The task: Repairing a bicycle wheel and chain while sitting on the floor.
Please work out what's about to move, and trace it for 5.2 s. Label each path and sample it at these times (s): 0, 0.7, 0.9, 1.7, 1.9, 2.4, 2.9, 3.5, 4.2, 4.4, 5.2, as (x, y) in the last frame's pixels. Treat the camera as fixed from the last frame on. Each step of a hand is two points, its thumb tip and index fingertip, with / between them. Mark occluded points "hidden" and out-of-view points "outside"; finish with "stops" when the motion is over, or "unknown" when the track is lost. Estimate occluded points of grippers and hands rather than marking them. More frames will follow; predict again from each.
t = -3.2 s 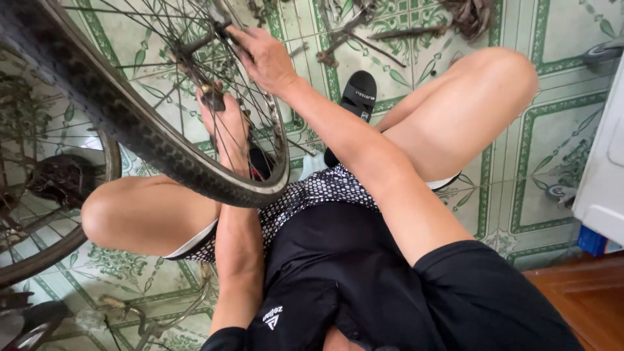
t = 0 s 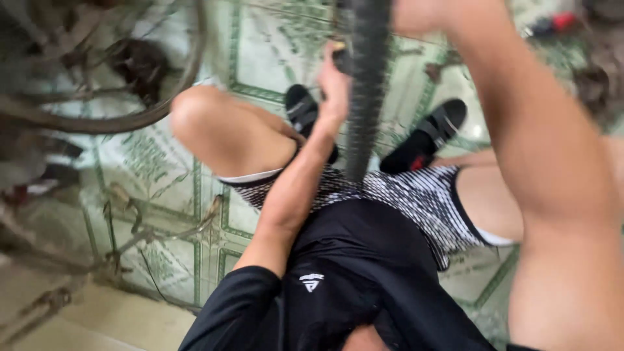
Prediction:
bicycle wheel with knobby black tire: (367, 63) (358, 67) (360, 66) (386, 54) (389, 46) (384, 55) (364, 57) (355, 58) (336, 52) (336, 45) (334, 44)
wrench with black and yellow handle: (339, 54) (334, 62) (336, 58) (347, 55) (346, 55) (345, 59) hidden hidden (337, 67) stops
flat dark spanner: hidden (390, 24) (392, 25) (414, 38) (418, 40) (429, 47) (428, 22) (415, 30) (406, 39) (406, 40) (403, 23)
left hand: (337, 59)/(339, 49) (346, 60)/(344, 49) (354, 63)/(340, 45) (344, 60)/(345, 48) (360, 63)/(341, 41) (356, 68)/(334, 50) (349, 62)/(361, 60) (348, 71)/(357, 75) (352, 76)/(340, 73) (351, 79)/(338, 75) (346, 87)/(345, 70)
right hand: (414, 31)/(427, 24) (389, 55)/(397, 24) (389, 51)/(400, 23) (385, 57)/(387, 49) (390, 51)/(391, 47) (420, 50)/(423, 48) (433, 39)/(440, 27) (423, 48)/(430, 33) (395, 50)/(404, 19) (393, 53)/(403, 23) (392, 32)/(391, 19)

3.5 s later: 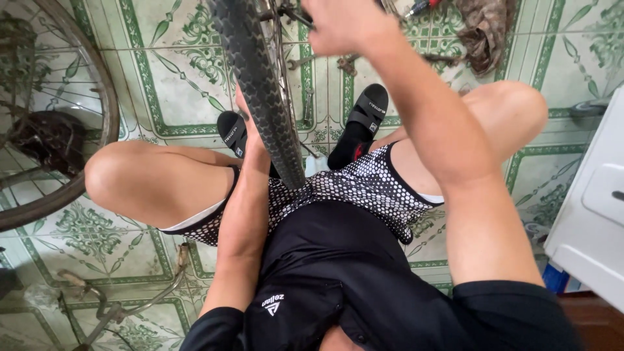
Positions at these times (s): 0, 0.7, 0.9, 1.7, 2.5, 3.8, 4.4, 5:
bicycle wheel with knobby black tire: (253, 59) (237, 57) (234, 50) (231, 50) (227, 52) (297, 55) (271, 69) (210, 49)
flat dark spanner: (300, 19) (295, 29) (297, 30) (289, 14) (303, 24) hidden hidden (280, 31)
left hand: (252, 73)/(262, 75) (264, 76)/(252, 76) (264, 79)/(251, 78) (261, 88)/(254, 72) (259, 80)/(247, 61) (260, 68)/(239, 54) (266, 73)/(246, 57) (253, 74)/(247, 69)
right hand: (313, 34)/(315, 18) (289, 41)/(287, 10) (288, 45)/(288, 14) (282, 25)/(276, 12) (302, 34)/(301, 25) (298, 33)/(304, 18) (292, 53)/(294, 28) (279, 39)/(280, 16)

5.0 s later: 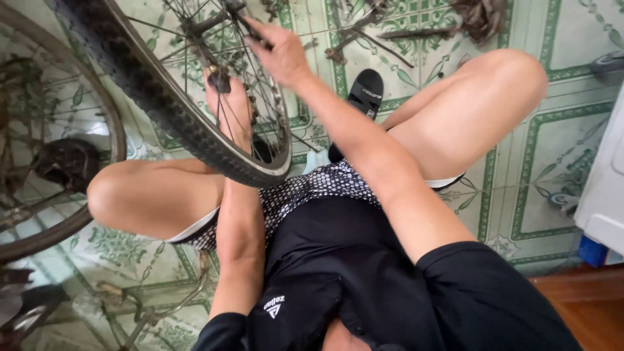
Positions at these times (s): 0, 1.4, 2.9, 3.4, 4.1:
flat dark spanner: (252, 30) (256, 26) (293, 30) (262, 14) (243, 17)
right hand: (252, 38)/(249, 14) (255, 39)/(243, 18) (284, 37)/(289, 23) (263, 20)/(255, 4) (254, 31)/(251, 23)

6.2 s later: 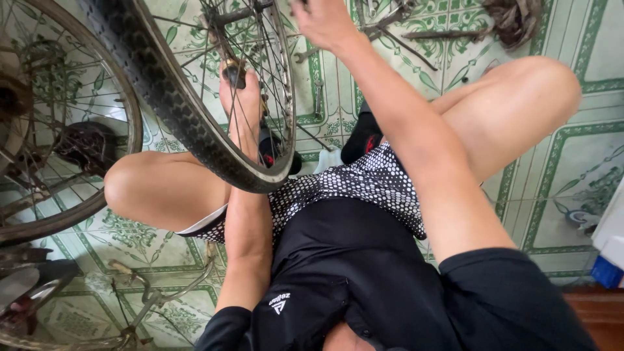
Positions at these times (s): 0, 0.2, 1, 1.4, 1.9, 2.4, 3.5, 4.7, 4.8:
bicycle wheel with knobby black tire: (205, 59) (222, 60) (233, 57) (222, 58) (208, 62) (217, 69) (233, 66) (197, 60) (205, 65)
flat dark spanner: hidden (303, 15) (289, 30) (298, 22) (282, 23) (273, 26) (256, 0) (329, 14) (333, 14)
left hand: (250, 71)/(244, 68) (260, 65)/(249, 66) (261, 67)/(239, 64) (250, 65)/(239, 60) (249, 69)/(245, 68) (250, 70)/(245, 67) (230, 67)/(243, 63) (241, 73)/(232, 70) (244, 71)/(232, 68)

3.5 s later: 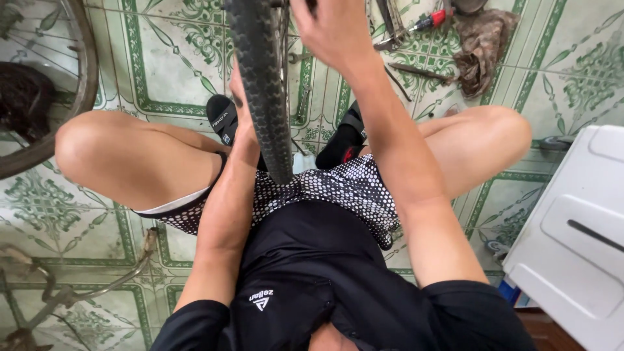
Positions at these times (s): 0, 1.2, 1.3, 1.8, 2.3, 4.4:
bicycle wheel with knobby black tire: (258, 59) (210, 41) (218, 49) (209, 49) (207, 49) (217, 46)
flat dark spanner: (311, 5) (352, 36) (354, 37) (316, 39) (297, 42) hidden
left hand: (247, 58)/(261, 58) (253, 67)/(242, 61) (256, 66)/(244, 59) (254, 70)/(249, 68) (255, 70)/(252, 68) (261, 70)/(252, 62)

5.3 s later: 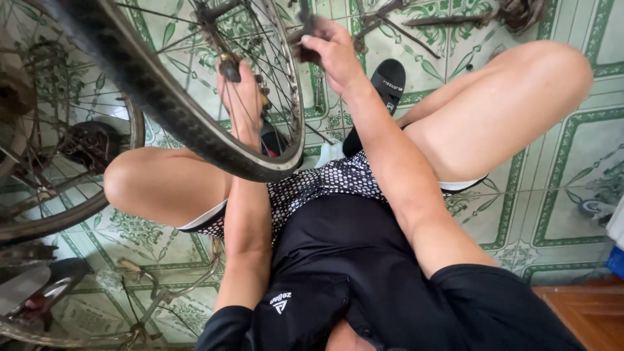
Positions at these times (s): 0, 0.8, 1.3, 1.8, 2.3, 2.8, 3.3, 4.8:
bicycle wheel with knobby black tire: (190, 54) (182, 54) (180, 58) (200, 56) (225, 55) (231, 53) (225, 55) (209, 52)
wrench with black and yellow handle: (228, 65) (226, 64) (226, 66) (235, 68) (239, 64) (243, 64) (239, 70) (234, 70)
flat dark spanner: (307, 21) (279, 13) (269, 17) (273, 42) (316, 17) (310, 16) (304, 16) (288, 27)
left hand: (244, 63)/(241, 61) (240, 61)/(240, 57) (240, 62)/(239, 57) (242, 61)/(246, 65) (254, 62)/(237, 57) (265, 75)/(254, 62) (258, 60)/(224, 57) (257, 61)/(243, 59)
right hand: (307, 35)/(303, 11) (271, 17)/(267, 4) (267, 28)/(265, 20) (262, 22)/(264, 35) (298, 29)/(301, 31) outside (278, 29)/(287, 24) (269, 39)/(277, 37)

